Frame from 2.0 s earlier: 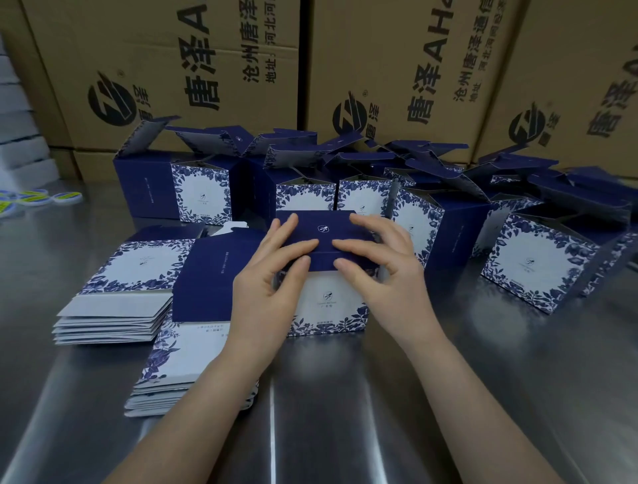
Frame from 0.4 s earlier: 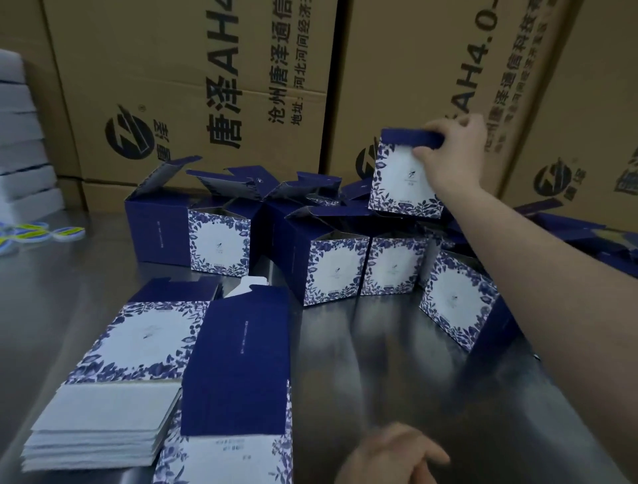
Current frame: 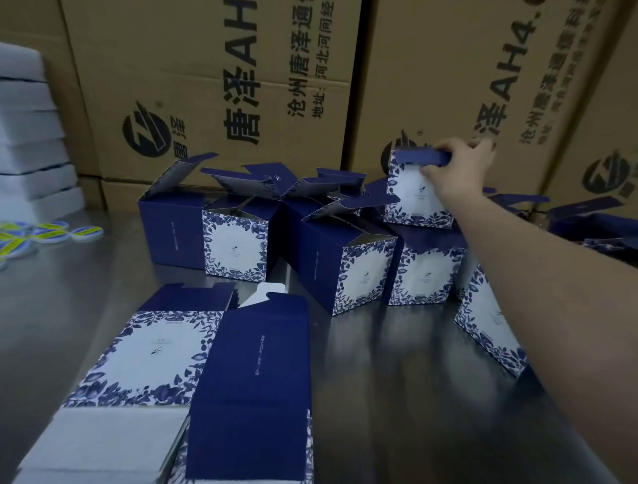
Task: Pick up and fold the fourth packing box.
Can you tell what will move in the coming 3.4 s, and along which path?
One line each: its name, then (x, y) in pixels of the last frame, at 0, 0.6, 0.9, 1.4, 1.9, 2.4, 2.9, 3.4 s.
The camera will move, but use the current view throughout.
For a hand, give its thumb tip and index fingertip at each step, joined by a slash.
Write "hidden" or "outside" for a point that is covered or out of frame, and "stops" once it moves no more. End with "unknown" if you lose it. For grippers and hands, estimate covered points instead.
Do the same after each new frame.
navy and white floral packing box: (207, 384) (207, 384) (207, 384) (210, 384) (235, 399) (278, 409) (349, 378) (367, 353)

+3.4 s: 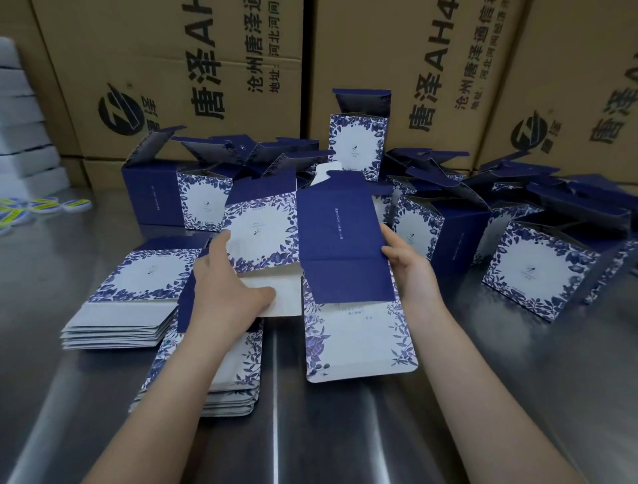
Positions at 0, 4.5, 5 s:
navy and white floral packing box: (302, 257) (275, 227) (298, 208)
left hand: (267, 289)/(229, 228) (223, 231)/(255, 219) (258, 222)/(250, 203)
right hand: (379, 255)/(366, 222) (301, 275)/(317, 204) (340, 232)/(354, 188)

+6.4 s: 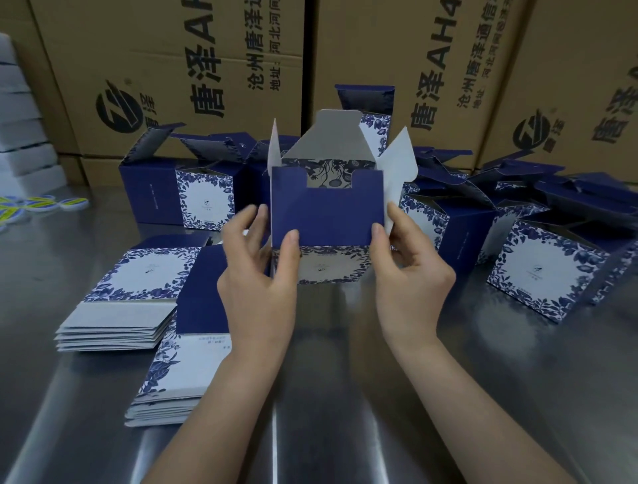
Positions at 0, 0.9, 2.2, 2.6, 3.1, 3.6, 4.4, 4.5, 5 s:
navy and white floral packing box: (329, 212) (329, 223) (353, 230) (356, 233) (354, 242) (351, 248) (341, 244) stops
left hand: (293, 235)/(266, 209) (282, 242)/(271, 197) (299, 261)/(314, 211) (319, 261)/(336, 224) (322, 262)/(329, 210) (320, 276)/(322, 197) (312, 270)/(309, 196) (312, 271)/(308, 196) (313, 265)/(306, 195)
right hand: (382, 227)/(393, 202) (372, 244)/(358, 215) (392, 224)/(393, 178) (407, 213)/(403, 167) (413, 222)/(397, 175) (413, 220)/(415, 168) (388, 243)/(388, 181) (387, 244)/(383, 189) (371, 234)/(363, 206)

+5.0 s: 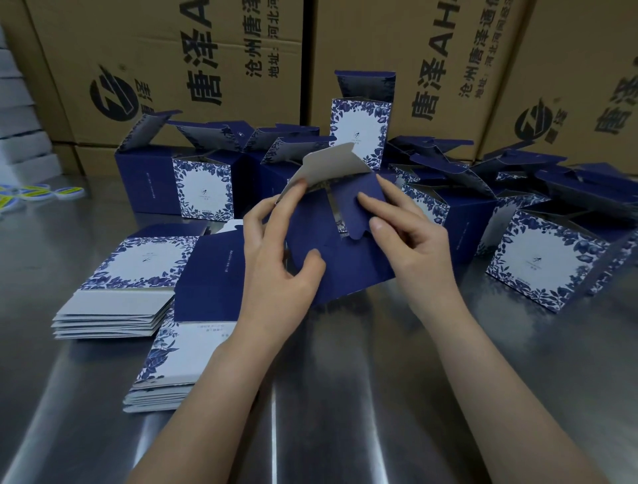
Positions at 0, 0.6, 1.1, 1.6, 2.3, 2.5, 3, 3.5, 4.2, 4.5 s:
navy and white floral packing box: (339, 232) (336, 236) (336, 238) (335, 246) (337, 239) (340, 239) (336, 241) (339, 249) (335, 265) (330, 271)
left hand: (312, 252)/(305, 181) (294, 215)/(264, 171) (280, 213)/(266, 171) (273, 214)/(263, 182) (288, 222)/(269, 183) (295, 231)/(271, 185) (298, 234)/(272, 174) (299, 241)/(307, 203) (307, 235)/(299, 197) (296, 224)/(292, 213)
right hand: (371, 222)/(363, 193) (374, 209)/(375, 177) (376, 208)/(374, 177) (377, 204)/(377, 181) (381, 210)/(378, 172) (379, 216)/(378, 173) (378, 218)/(378, 165) (383, 225)/(365, 187) (356, 226)/(362, 202) (348, 229)/(354, 214)

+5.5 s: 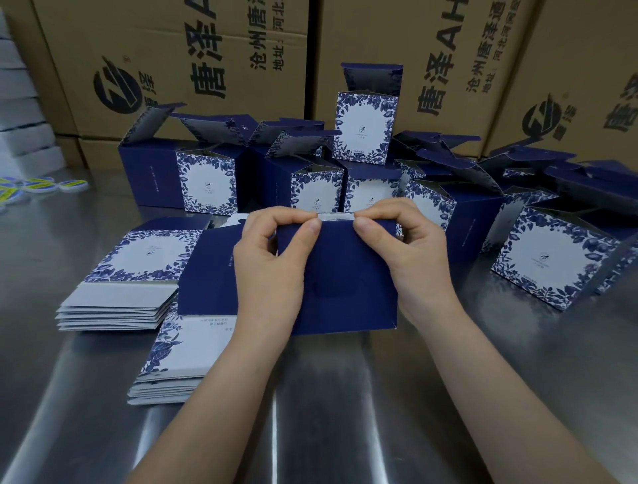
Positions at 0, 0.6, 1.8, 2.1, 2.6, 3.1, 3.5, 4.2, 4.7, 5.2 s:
navy and white floral packing box: (337, 273) (338, 272) (327, 267) (331, 260) (336, 261) (336, 260) (337, 258) (347, 221) (342, 212) (341, 210)
left hand: (315, 221)/(320, 217) (303, 217)/(308, 214) (306, 213)/(298, 202) (320, 231)/(302, 178) (319, 239)/(304, 182) (319, 237)/(297, 179) (320, 238)/(295, 174) (269, 209)/(249, 194) (273, 215)/(276, 235) (294, 240)/(317, 227)
right hand: (355, 222)/(359, 217) (368, 214)/(355, 210) (321, 274)/(336, 206) (329, 252)/(349, 201) (332, 245)/(356, 204) (332, 243)/(359, 208) (336, 243)/(357, 199) (410, 194)/(412, 180) (419, 203)/(417, 200) (407, 212)/(389, 204)

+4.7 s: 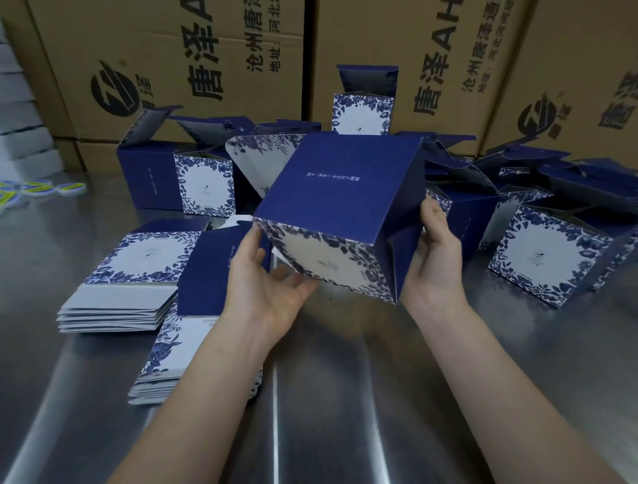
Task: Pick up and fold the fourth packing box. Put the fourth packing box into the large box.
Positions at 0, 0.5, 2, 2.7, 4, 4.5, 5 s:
navy and white floral packing box: (339, 213) (338, 210) (330, 216) (338, 228) (355, 228) stops
left hand: (271, 216)/(274, 236) (291, 240)/(314, 228) (272, 217)/(270, 203) (293, 243)/(289, 222) (293, 255)/(294, 229) (294, 254)/(287, 223) (294, 254)/(289, 225)
right hand: (415, 203)/(412, 200) (402, 212)/(385, 204) (392, 227)/(377, 235) (327, 252)/(309, 227) (305, 259)/(323, 232) (311, 264)/(323, 260) (305, 264)/(309, 267)

